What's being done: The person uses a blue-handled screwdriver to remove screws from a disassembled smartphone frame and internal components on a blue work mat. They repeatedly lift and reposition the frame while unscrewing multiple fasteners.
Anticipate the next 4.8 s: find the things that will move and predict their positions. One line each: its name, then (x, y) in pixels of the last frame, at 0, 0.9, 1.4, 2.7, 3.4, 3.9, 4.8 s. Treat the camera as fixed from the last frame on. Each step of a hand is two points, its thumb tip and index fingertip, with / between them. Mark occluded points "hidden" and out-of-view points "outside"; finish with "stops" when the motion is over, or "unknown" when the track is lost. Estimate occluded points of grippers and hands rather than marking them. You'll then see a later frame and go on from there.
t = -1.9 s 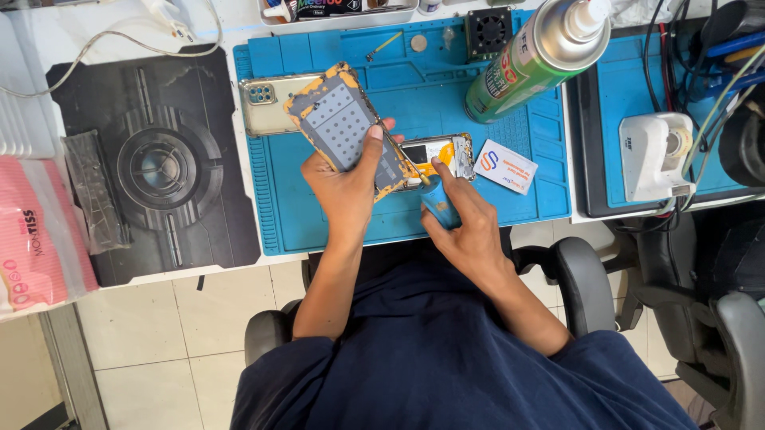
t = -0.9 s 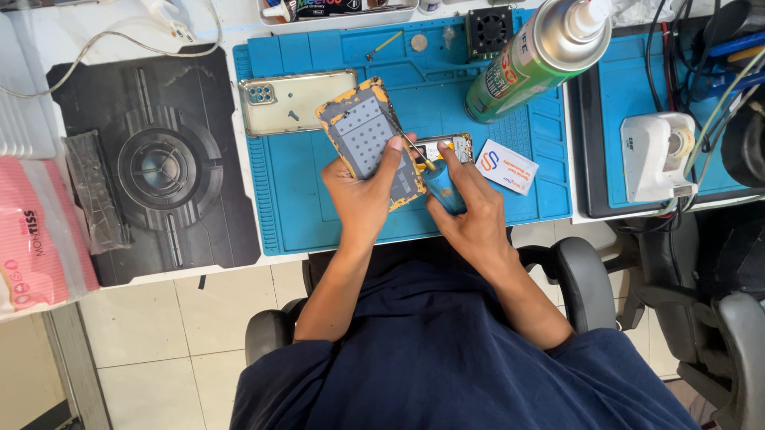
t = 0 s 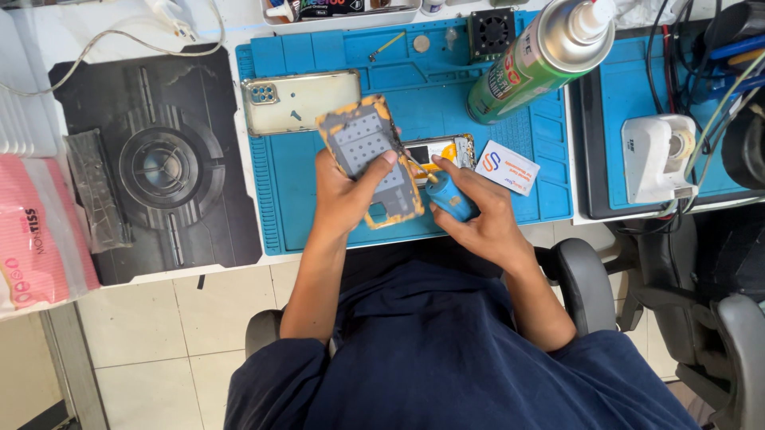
grey phone back panel with orange edges: (371, 161) (402, 164) (358, 149) (365, 154) (371, 159) (364, 163) (375, 168)
blue-handled screwdriver: (448, 197) (458, 198) (455, 204) (452, 197) (453, 191) (470, 180) (451, 192)
left hand: (392, 154)/(394, 136) (418, 155)/(420, 142) (379, 139)/(372, 124) (388, 145)/(381, 141) (393, 149)/(388, 139) (389, 150)/(386, 142) (392, 157)/(363, 121)
right hand: (437, 208)/(438, 156) (433, 203)/(464, 157) (443, 211)/(449, 165) (444, 207)/(449, 157) (445, 203)/(447, 151) (460, 187)/(471, 137) (438, 200)/(444, 151)

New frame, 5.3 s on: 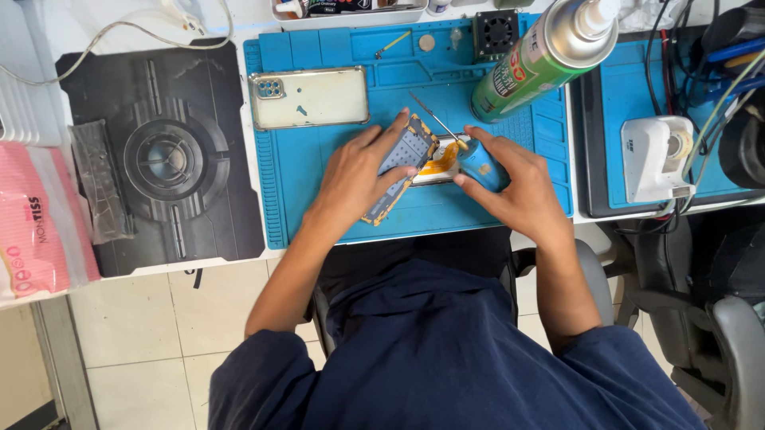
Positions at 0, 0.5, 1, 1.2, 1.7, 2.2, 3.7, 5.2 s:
grey phone back panel with orange edges: (394, 167) (390, 172) (395, 167) (394, 170) (388, 173) (389, 178) (390, 177) (374, 116)
blue-handled screwdriver: (480, 165) (491, 181) (491, 194) (488, 208) (496, 230) (506, 225) (518, 182) (463, 172)
left hand: (416, 171)/(404, 107) (412, 174)/(416, 160) (406, 188)/(401, 175) (403, 198)/(394, 192) (404, 220)/(388, 212) (409, 227)/(415, 209) (362, 68)/(372, 56) (372, 104)/(377, 75)
right hand: (459, 178)/(468, 127) (476, 205)/(464, 152) (482, 222)/(470, 163) (487, 241)/(469, 177) (498, 261)/(471, 200) (498, 259)/(463, 211) (506, 206)/(495, 153) (450, 193)/(452, 129)

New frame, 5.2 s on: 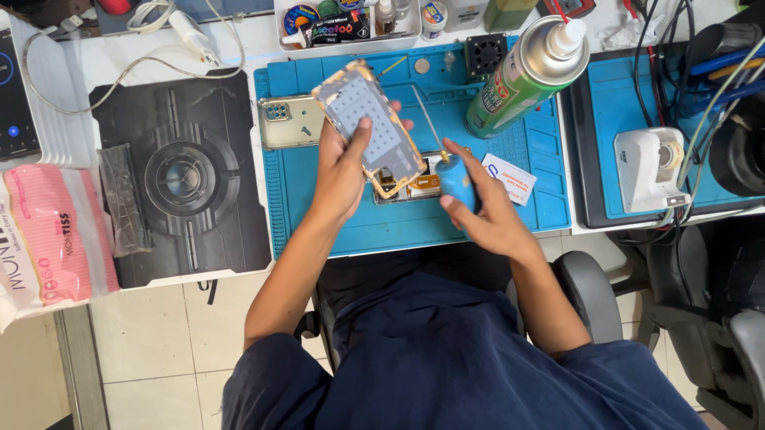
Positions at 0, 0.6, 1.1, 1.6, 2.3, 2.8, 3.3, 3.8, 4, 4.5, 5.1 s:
grey phone back panel with orange edges: (369, 129) (351, 121) (347, 121) (348, 123) (351, 124) (351, 126) (344, 129) (341, 132) (343, 131) (350, 138) (361, 144)
blue-handled screwdriver: (455, 182) (424, 191) (424, 189) (425, 189) (425, 188) (425, 187) (424, 188) (424, 189) (424, 188) (425, 188) (429, 184)
left hand: (368, 119)/(373, 93) (375, 113)/(370, 96) (374, 114)/(365, 93) (373, 116)/(366, 98) (377, 120)/(374, 107) (378, 121)/(375, 108) (372, 124)/(370, 115) (368, 125)/(365, 114) (369, 124)/(368, 112) (375, 133)/(376, 122) (385, 136)/(386, 128)
right hand: (443, 201)/(444, 141) (412, 205)/(425, 141) (415, 206)/(426, 143) (414, 207)/(426, 143) (414, 204)/(428, 140) (415, 203)/(430, 139) (414, 203)/(428, 140) (415, 203)/(426, 141) (415, 202)/(425, 141) (415, 202)/(427, 141) (418, 197)/(434, 137)

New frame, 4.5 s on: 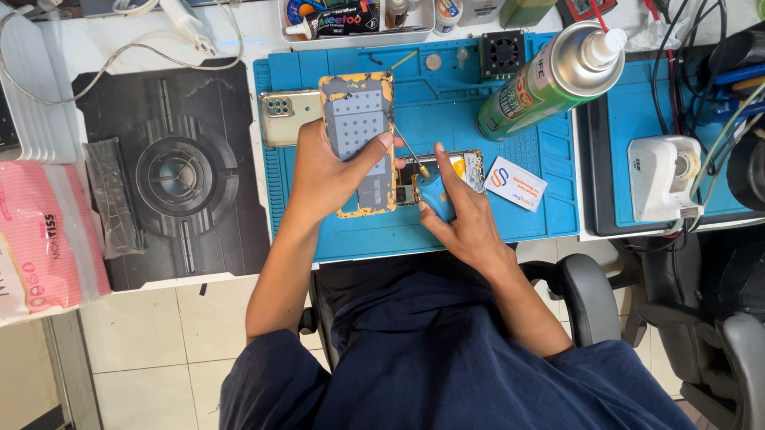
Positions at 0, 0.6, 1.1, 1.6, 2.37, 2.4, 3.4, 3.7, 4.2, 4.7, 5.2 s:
grey phone back panel with orange edges: (360, 143) (372, 149) (377, 157) (364, 146) (372, 151) (372, 151) (376, 157) (374, 158) (385, 167) (390, 174) (384, 178)
blue-handled screwdriver: (436, 195) (440, 190) (454, 179) (440, 193) (435, 187) (435, 187) (450, 186) (474, 177) (466, 181) (494, 172) (497, 178)
left hand: (387, 137)/(388, 125) (398, 141)/(399, 131) (402, 153)/(406, 141) (376, 116)/(389, 108) (393, 121)/(397, 121) (392, 121)/(397, 120) (398, 126)/(402, 114) (399, 129)/(403, 118) (410, 141)/(415, 128) (419, 151)/(422, 148) (414, 161)/(418, 158)
right hand: (424, 207)/(440, 145) (428, 203)/(448, 141) (438, 191)/(469, 132) (427, 204)/(441, 146) (423, 198)/(445, 136) (422, 198)/(445, 136) (436, 195)/(452, 137) (457, 184)/(479, 126) (453, 189)/(464, 133) (477, 178)/(488, 125) (487, 196)/(482, 148)

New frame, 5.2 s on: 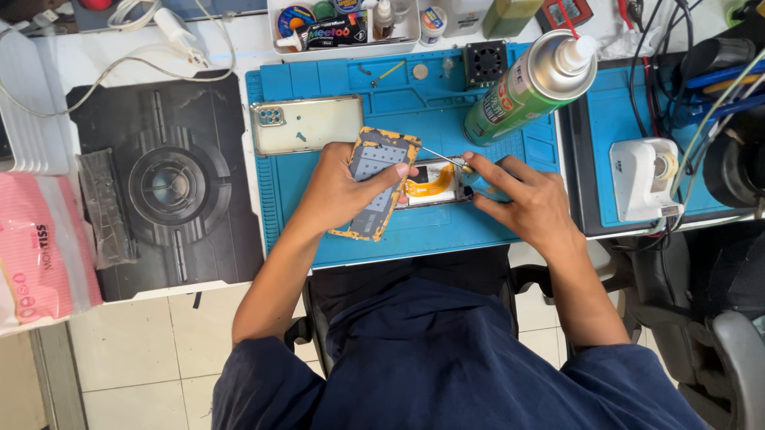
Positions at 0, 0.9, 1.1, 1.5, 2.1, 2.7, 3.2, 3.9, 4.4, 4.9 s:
grey phone back panel with orange edges: (374, 184) (363, 195) (367, 197) (367, 199) (369, 201) (376, 206) (382, 213) (363, 192) (362, 180) (365, 181)
left hand: (402, 167)/(407, 163) (399, 195)/(398, 191) (403, 197)/(398, 187) (404, 200)/(401, 192) (407, 201)/(407, 193) (415, 211)/(409, 202) (423, 215)/(413, 205) (404, 192)/(400, 184) (393, 174)/(415, 136) (394, 176)/(424, 122)
right hand: (476, 199)/(468, 153) (493, 204)/(476, 168) (494, 208)/(476, 171) (493, 209)/(474, 173) (491, 203)/(472, 168) (492, 206)/(473, 171) (490, 210)/(470, 175) (478, 196)/(466, 157) (468, 184)/(459, 147) (470, 196)/(457, 157)

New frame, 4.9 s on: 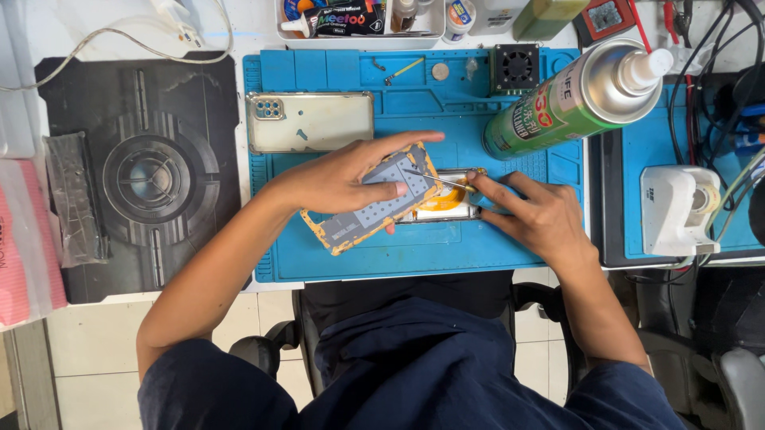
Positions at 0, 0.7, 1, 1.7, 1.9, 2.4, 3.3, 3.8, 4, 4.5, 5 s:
grey phone back panel with orange edges: (371, 197) (361, 205) (352, 213) (357, 216) (359, 219) (390, 124) (321, 106) (329, 113) (325, 112) (322, 112) (332, 109)
blue-handled screwdriver: (494, 197) (496, 195) (496, 195) (500, 196) (499, 198) (498, 154) (460, 205) (461, 211) stops
left hand: (403, 194)/(443, 136) (394, 202)/(444, 146) (388, 213)/(437, 165) (386, 219)/(430, 157) (384, 227)/(420, 161) (264, 59)/(407, 98) (388, 147)/(330, 104) (399, 156)/(336, 109) (395, 153)/(333, 109) (397, 151)/(334, 108) (399, 151)/(354, 111)
right hand: (481, 214)/(472, 173) (485, 210)/(476, 168) (483, 208)/(474, 167) (489, 209)/(479, 168) (467, 221)/(497, 147) (460, 157)/(484, 121) (448, 217)/(458, 155) (450, 221)/(459, 161) (449, 224)/(454, 164) (449, 226)/(453, 166) (450, 221)/(459, 161)

